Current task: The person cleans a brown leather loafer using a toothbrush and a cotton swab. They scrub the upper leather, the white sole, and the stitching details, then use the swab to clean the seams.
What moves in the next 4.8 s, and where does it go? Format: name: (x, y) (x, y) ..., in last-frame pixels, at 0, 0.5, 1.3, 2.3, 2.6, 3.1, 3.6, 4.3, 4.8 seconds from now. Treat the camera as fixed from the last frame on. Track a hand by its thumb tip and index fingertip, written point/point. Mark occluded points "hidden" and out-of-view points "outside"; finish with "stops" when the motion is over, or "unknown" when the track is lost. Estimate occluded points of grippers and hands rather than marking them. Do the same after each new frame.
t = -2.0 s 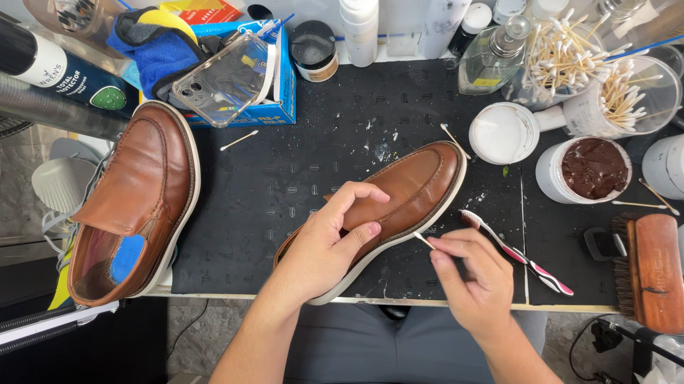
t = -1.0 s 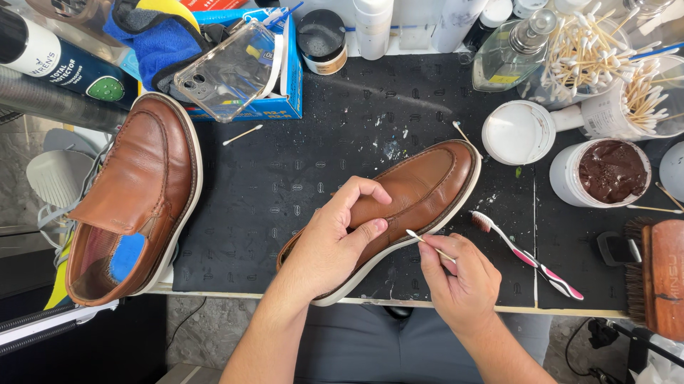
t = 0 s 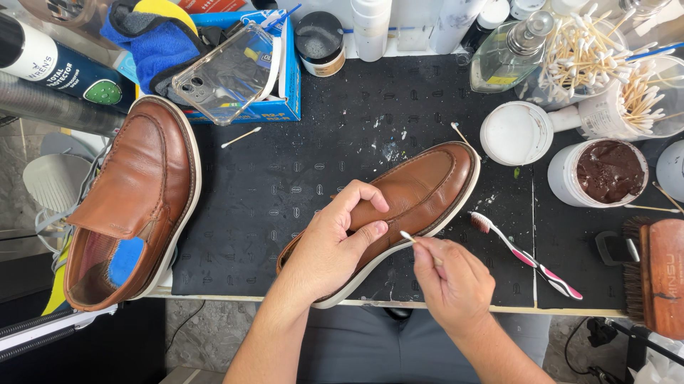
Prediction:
wooden cotton swab: (421, 247) (419, 250) (425, 245) (416, 248) (416, 249) (491, 252) (442, 239) (429, 237) (420, 241)
right hand: (418, 243)/(421, 239) (418, 244)/(422, 244) (418, 241)/(424, 242) (414, 243)/(420, 243) (413, 244)/(419, 245) (479, 248)/(485, 240) (434, 237)/(439, 228) (424, 231)/(428, 223) (416, 235)/(421, 230)

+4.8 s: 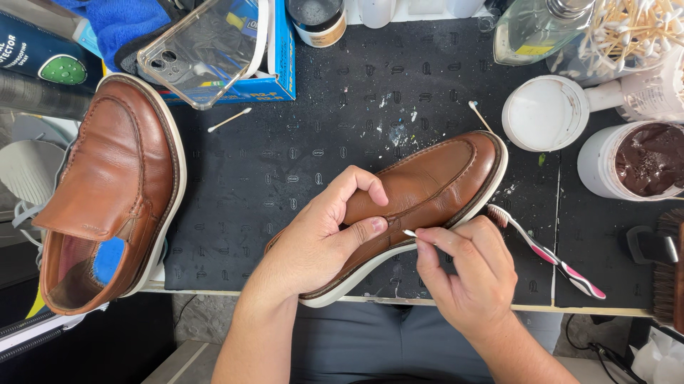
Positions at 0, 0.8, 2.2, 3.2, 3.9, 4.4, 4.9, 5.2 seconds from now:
brown leather loafer: (392, 215) (392, 217) (391, 224) (383, 227) (380, 225) (380, 225) (380, 228) (391, 247)
wooden cotton swab: (427, 240) hidden outside stops
pink and white toothbrush: (545, 254) (545, 254) outside (470, 273) (424, 285) (447, 283) (469, 288) (585, 266)
left hand: (388, 224)/(382, 207) (385, 218)/(375, 202) (381, 222)/(373, 200) (375, 219)/(369, 200) (371, 210)/(367, 195) (371, 203)/(372, 195) (371, 206)/(374, 198) (387, 225)/(400, 230)
right hand: (424, 236)/(430, 232) (565, 274)/(585, 257) outside (453, 275)/(462, 264) (425, 277)/(433, 268) (439, 276)/(446, 273) (465, 278)/(474, 262) (610, 242)/(591, 228)

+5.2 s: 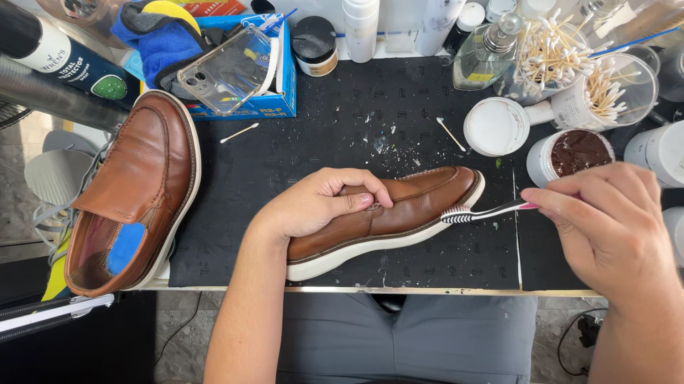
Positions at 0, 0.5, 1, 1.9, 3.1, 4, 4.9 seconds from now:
brown leather loafer: (379, 221) (383, 221) (383, 223) (383, 228) (376, 195) (336, 208) (352, 221)
pink and white toothbrush: (518, 207) (468, 216) (442, 226) (445, 238) (393, 266) (511, 253) (475, 256)
left hand: (376, 203)/(386, 206) (385, 220)/(392, 208) (387, 219)/(396, 208) (390, 225)/(399, 215) (362, 187)/(376, 165) (421, 277)/(362, 188) (234, 185)/(258, 155)
right hand: (549, 208)/(532, 196) (464, 224)/(467, 208) (451, 232)/(458, 221) (457, 244)/(462, 230) (397, 273)/(397, 259) (482, 263)/(478, 240) (437, 284)/(476, 216)

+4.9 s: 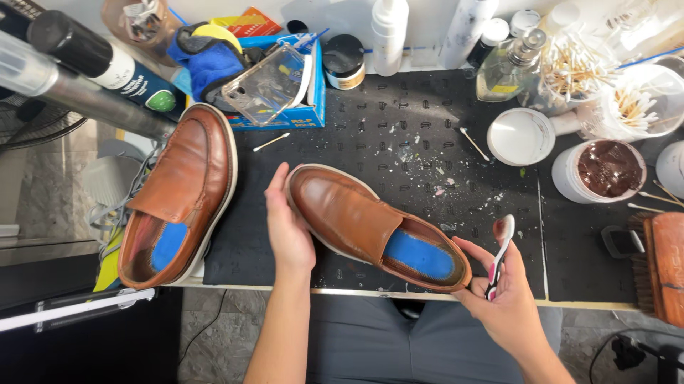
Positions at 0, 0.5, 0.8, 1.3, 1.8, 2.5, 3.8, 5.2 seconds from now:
brown leather loafer: (374, 227) (374, 224) (390, 223) (395, 227) (401, 226) (373, 226) (412, 219) (396, 214)
pink and white toothbrush: (497, 265) (510, 210) (517, 215) (525, 215) (532, 216) (519, 217) (662, 205) (484, 245)
left hand: (265, 191)/(286, 164) (240, 260)/(257, 215) (257, 271)/(273, 219) (266, 273)/(281, 220) (291, 254)/(304, 202) (243, 234)/(271, 200) (415, 295)/(379, 201) (404, 265)/(392, 196)
right hand: (458, 291)/(497, 224) (475, 225)/(488, 183) (483, 225)/(498, 191) (492, 222)/(499, 190) (500, 219)/(507, 194) (483, 228)/(492, 195) (651, 222)/(671, 210) (483, 261)/(485, 244)

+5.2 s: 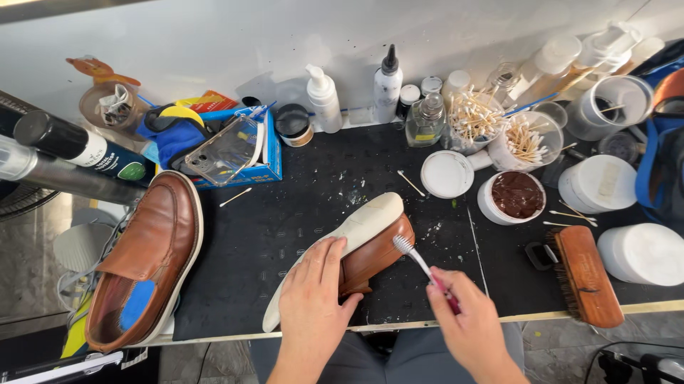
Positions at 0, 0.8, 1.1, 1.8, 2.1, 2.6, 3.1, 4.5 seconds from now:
pink and white toothbrush: (431, 275) (423, 264) (424, 264) (421, 239) (445, 221) (429, 228) (425, 239) (418, 277)
right hand: (431, 290)/(432, 275) (422, 275)/(423, 265) (424, 274)/(426, 270) (449, 251)/(428, 237) (464, 222)/(441, 217) (457, 229)/(433, 222) (457, 243)/(433, 232) (418, 285)/(420, 279)

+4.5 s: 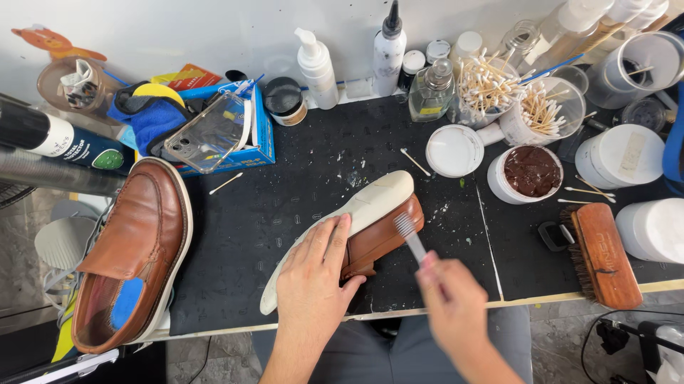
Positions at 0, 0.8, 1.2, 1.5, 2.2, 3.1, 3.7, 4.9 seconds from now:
brown leather loafer: (351, 237) (357, 236) (357, 235) (357, 234) (358, 227) (351, 226) stops
pink and white toothbrush: (423, 261) (442, 241) (431, 255) (413, 266) (585, 216) (570, 213) (417, 268) (400, 275)
left hand: (363, 283)/(345, 214) (366, 282)/(347, 213) (365, 282)/(347, 212) (366, 283)/(349, 210) (364, 273)/(343, 190) (365, 271)/(337, 190) stops
right hand: (424, 270)/(425, 264) (436, 254)/(438, 245) (428, 271)/(429, 258) (411, 275)/(413, 261) (585, 232)/(593, 218) (568, 230)/(576, 216) (416, 277)/(417, 256) (413, 276)/(415, 268)

